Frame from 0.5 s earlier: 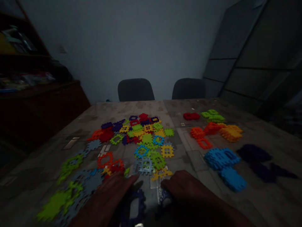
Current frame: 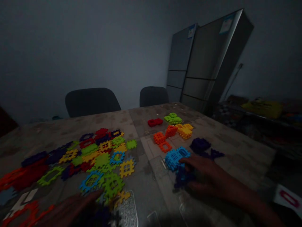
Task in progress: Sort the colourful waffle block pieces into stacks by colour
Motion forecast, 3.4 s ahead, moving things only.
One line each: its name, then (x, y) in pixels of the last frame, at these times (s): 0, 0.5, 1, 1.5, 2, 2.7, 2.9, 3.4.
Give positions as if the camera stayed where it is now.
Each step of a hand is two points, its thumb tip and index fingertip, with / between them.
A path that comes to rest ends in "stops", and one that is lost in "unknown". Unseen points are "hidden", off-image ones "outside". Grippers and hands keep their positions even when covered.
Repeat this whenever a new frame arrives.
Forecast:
purple square frame waffle blocks: (128, 218) (168, 176) (192, 162) (200, 144) (199, 148) (199, 145) stops
purple triangular waffle block: (183, 177) (217, 151) (215, 153) stops
right hand: (194, 183)/(180, 163) (222, 152)/(213, 143) (222, 156)/(212, 145) (216, 129)/(211, 127) (222, 133)/(218, 130) (209, 138)/(205, 140) (207, 139)/(203, 139) (208, 138)/(203, 139)

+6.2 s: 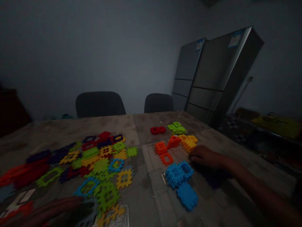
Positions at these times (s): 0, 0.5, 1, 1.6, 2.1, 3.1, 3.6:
right hand: (189, 159)/(191, 163) (198, 153)/(192, 148) outside outside outside outside/(86, 226) outside

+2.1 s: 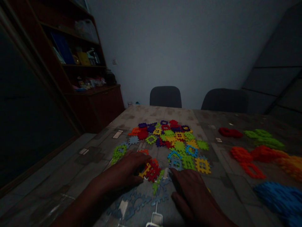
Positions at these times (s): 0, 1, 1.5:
red window waffle block: (152, 170) (187, 203) (190, 205)
yellow triangular waffle block: (145, 170) (138, 167) hidden
left hand: (138, 180)/(152, 161) (143, 154)/(147, 152) (166, 147)/(165, 143)
right hand: (180, 191)/(170, 172) (191, 213)/(186, 182) (193, 220)/(189, 197)

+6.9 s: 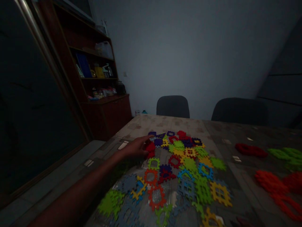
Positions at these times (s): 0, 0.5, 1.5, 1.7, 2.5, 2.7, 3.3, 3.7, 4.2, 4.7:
solid red waffle blocks: (150, 149) (149, 150) (149, 146) (169, 197) hidden hidden hidden hidden outside outside
red open waffle block: hidden hidden (164, 149) (191, 174) outside outside outside outside outside outside
left hand: (147, 152)/(153, 137) (147, 158)/(152, 141) (148, 154)/(152, 132) (163, 207)/(178, 173) outside/(201, 226) outside outside outside outside/(204, 226) outside

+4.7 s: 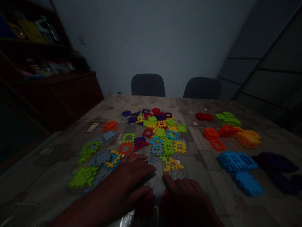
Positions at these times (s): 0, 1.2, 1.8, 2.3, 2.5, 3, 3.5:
red window waffle block: (168, 203) (189, 184) (224, 139) (228, 126) (228, 113) (210, 115) (208, 116)
solid red waffle blocks: (145, 203) hidden hidden (177, 139) (181, 132) (184, 119) (201, 120)
red open waffle block: (168, 200) (190, 182) (224, 137) (228, 125) (228, 112) (211, 114) (209, 115)
right hand: (171, 200)/(164, 180) (181, 185)/(182, 164) (226, 146)/(219, 121) (227, 132)/(221, 111) (228, 121)/(222, 101) (213, 119)/(207, 103) (211, 121)/(204, 106)

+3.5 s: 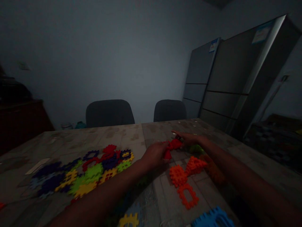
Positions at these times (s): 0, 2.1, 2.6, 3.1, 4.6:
left hand: (168, 162)/(170, 145) (112, 177)/(122, 170) outside outside outside
right hand: (181, 149)/(171, 131) (185, 165)/(180, 165) unknown

